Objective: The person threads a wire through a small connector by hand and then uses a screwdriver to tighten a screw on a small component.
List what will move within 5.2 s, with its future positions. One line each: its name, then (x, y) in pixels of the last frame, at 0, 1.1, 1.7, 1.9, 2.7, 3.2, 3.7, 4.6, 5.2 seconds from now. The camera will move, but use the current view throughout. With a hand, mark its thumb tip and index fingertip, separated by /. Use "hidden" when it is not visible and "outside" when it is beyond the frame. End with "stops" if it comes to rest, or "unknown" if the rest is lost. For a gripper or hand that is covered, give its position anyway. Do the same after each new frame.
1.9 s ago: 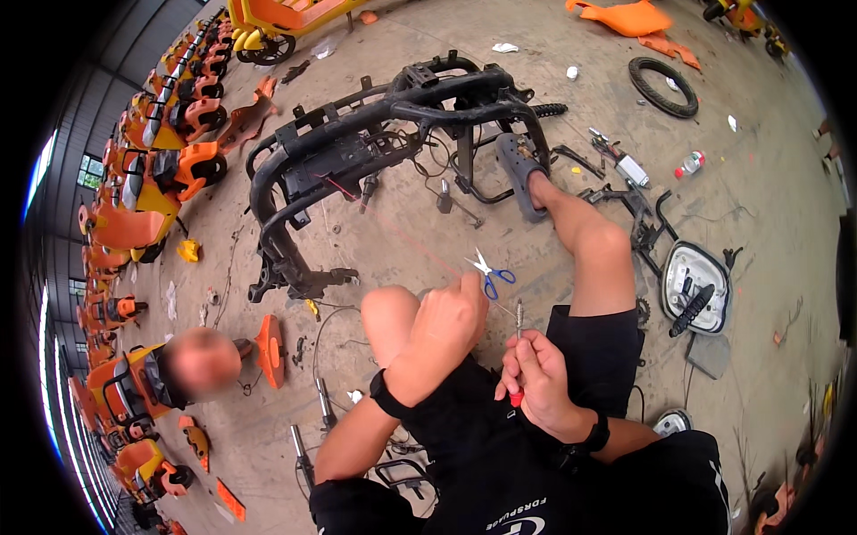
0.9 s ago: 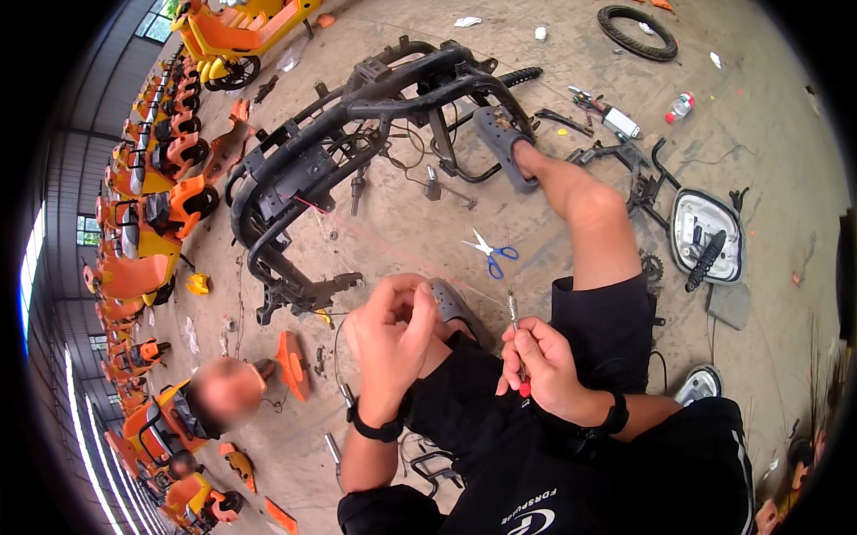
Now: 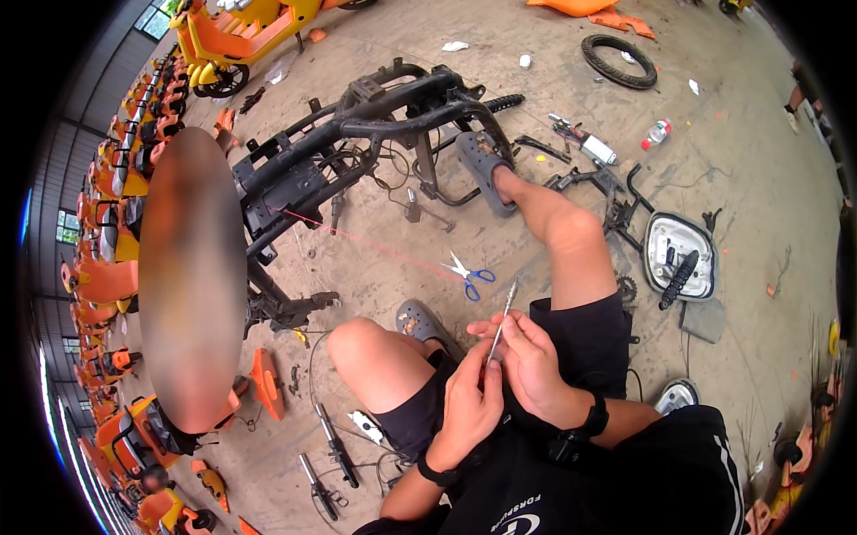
red-handled screwdriver: (498, 337) (491, 328) (497, 331) (496, 333) (496, 332) (498, 334) (473, 339) (476, 330) (476, 332)
thin pink wire: (388, 253) (383, 253) (373, 249) (373, 250) (372, 249) (372, 248) (372, 263) (370, 256) (368, 252)
left hand: (498, 362)/(493, 340) (486, 337)/(484, 333) (491, 340)/(497, 336) (491, 341)/(496, 337) (490, 342)/(499, 335) (492, 344)/(500, 336) (473, 344)/(479, 342) stops
right hand: (508, 318)/(493, 323) (526, 292)/(506, 293) (472, 295)/(461, 279) (470, 295)/(464, 280) (467, 291)/(460, 299) (458, 303)/(451, 311) (452, 316)/(447, 300) (447, 310)/(438, 288) (448, 312)/(435, 279)

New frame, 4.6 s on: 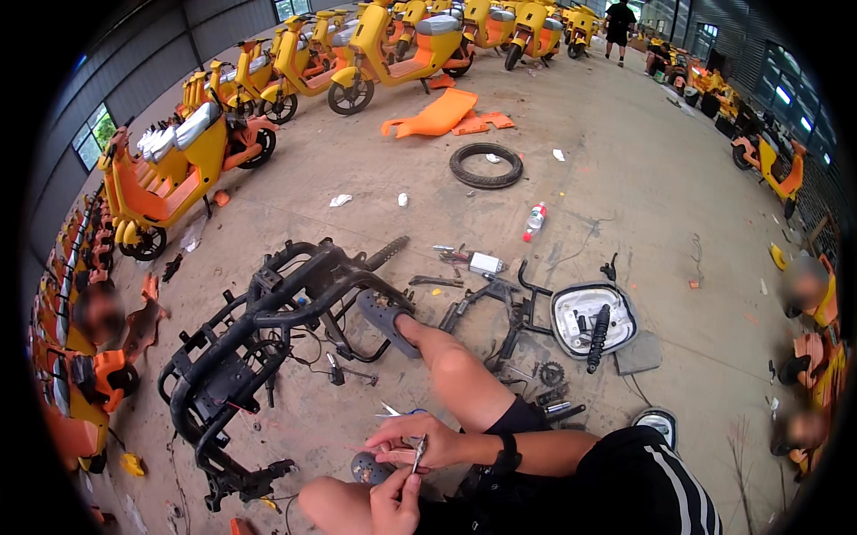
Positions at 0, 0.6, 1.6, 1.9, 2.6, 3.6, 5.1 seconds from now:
red-handled screwdriver: (415, 467) (418, 468) (414, 450) (408, 472) (421, 478) (438, 478) (425, 484)
thin pink wire: (307, 431) (305, 428) (326, 423) (305, 425) (309, 428) (304, 422) (312, 435)
left hand: (420, 480)/(418, 469) (417, 481)/(423, 468) (416, 456)/(430, 459) (323, 435)/(327, 415) (375, 437)/(379, 432) (401, 448)/(382, 432) (390, 450)/(367, 443)
right hand: (383, 460)/(369, 446) (385, 461)/(365, 438) (418, 427)/(407, 430) (418, 426)/(409, 429) (427, 438)/(420, 440) (439, 435)/(433, 439) (426, 445)/(419, 450)

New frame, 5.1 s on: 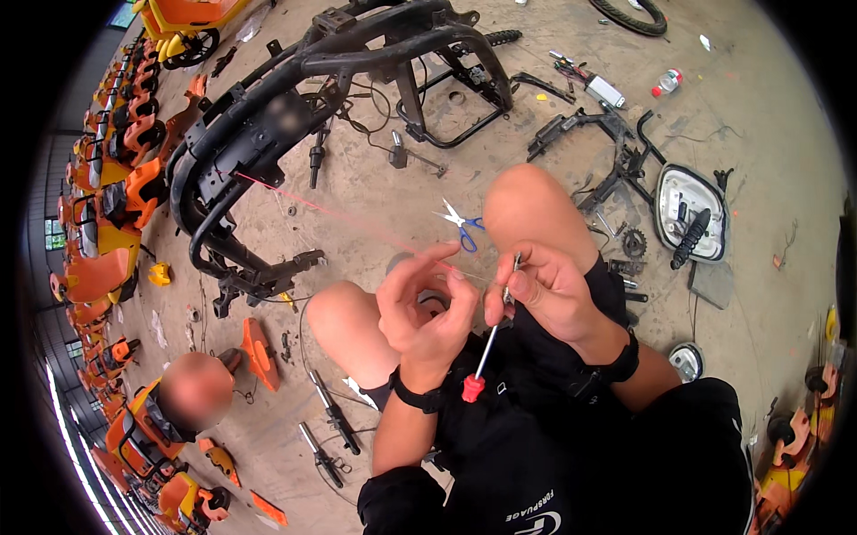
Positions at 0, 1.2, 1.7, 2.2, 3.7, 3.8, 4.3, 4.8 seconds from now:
left hand: (458, 266)/(431, 248) (461, 264)/(461, 254) (461, 267)/(454, 245) (461, 263)/(456, 252) (459, 269)/(461, 258) (458, 268)/(460, 260) (459, 275)/(455, 266) (449, 280)/(444, 277)
right hand: (518, 277)/(501, 280) (521, 271)/(504, 278) (523, 271)/(504, 276) (521, 272)/(503, 277) (521, 271)/(503, 280) (520, 272)/(501, 280) (514, 281)/(498, 284) (503, 288)/(487, 291)

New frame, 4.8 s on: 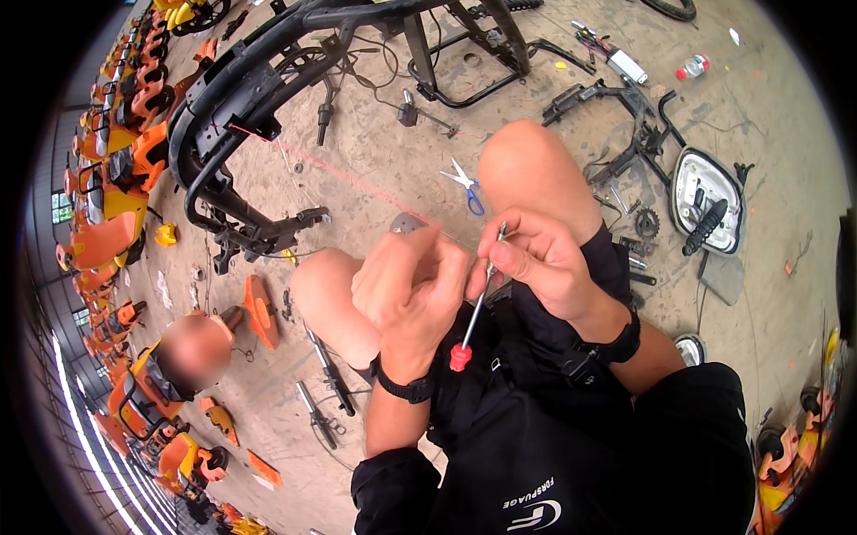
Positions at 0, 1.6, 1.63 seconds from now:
left hand: (440, 237)/(435, 234) (420, 236)/(429, 227) (420, 237)/(429, 229)

